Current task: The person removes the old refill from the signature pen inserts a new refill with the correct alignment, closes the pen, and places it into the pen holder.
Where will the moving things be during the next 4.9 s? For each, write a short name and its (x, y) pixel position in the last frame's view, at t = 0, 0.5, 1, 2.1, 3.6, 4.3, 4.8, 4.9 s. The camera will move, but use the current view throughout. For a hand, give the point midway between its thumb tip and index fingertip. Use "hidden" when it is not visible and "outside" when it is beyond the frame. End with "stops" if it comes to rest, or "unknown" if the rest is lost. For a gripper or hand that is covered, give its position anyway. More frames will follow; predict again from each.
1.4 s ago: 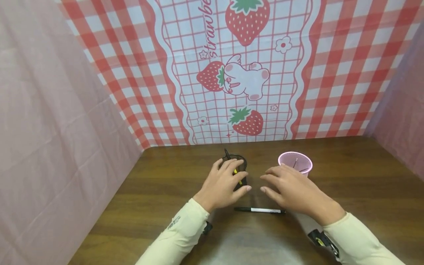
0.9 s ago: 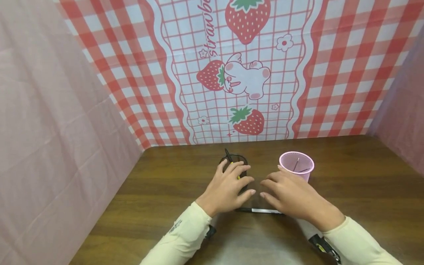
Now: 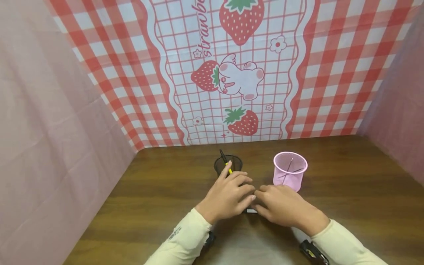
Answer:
white pen barrel with black clicker end: (252, 211) (252, 210) (256, 211) (254, 209) (256, 204) (256, 199) (257, 195) (256, 194)
black pen grip section with refill: (244, 211) hidden hidden hidden (245, 202) (243, 196) (244, 193) (243, 192)
left hand: (258, 193) (260, 198) (256, 205) (254, 203) (247, 197) (246, 197) (247, 194) (246, 193)
right hand: (261, 204) (262, 208) (261, 214) (265, 211) (269, 206) (268, 200) (270, 196) (269, 196)

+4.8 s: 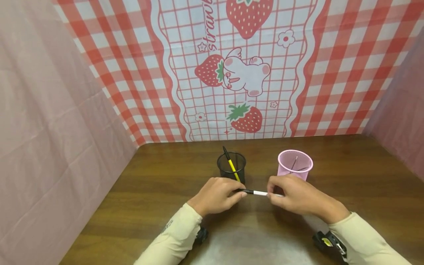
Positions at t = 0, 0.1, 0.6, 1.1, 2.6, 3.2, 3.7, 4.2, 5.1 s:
white pen barrel with black clicker end: (263, 194) (263, 193) (260, 190) (259, 184) stops
black pen grip section with refill: (248, 191) (248, 190) (248, 188) (246, 182) (248, 179) (247, 179) (249, 180) (248, 179) (243, 179)
left hand: (250, 192) (250, 191) (249, 188) (250, 184) (252, 179) (250, 181) (249, 182) (246, 181) (249, 180)
right hand: (274, 195) (273, 194) (266, 192) (265, 186) stops

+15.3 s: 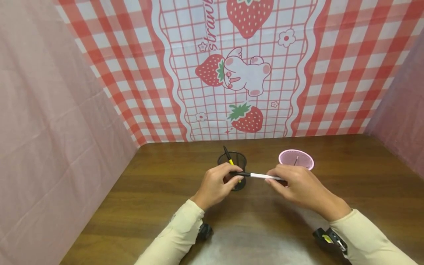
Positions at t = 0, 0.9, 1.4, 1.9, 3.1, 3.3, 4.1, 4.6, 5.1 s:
left hand: (245, 175) (246, 176) (249, 177) (249, 177) (249, 178) (252, 181) (251, 178) stops

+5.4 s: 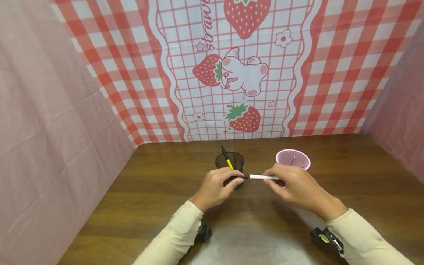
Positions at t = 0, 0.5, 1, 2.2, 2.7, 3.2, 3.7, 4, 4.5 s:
white pen barrel with black clicker end: (262, 177) (263, 177) (263, 176) (266, 175) (268, 174) stops
black pen grip section with refill: (242, 177) (241, 176) (241, 176) (237, 173) (236, 172) stops
left hand: (247, 178) (246, 178) (244, 176) (241, 174) (240, 172) (238, 172) stops
right hand: (268, 178) (269, 178) (270, 178) (273, 178) (275, 176) stops

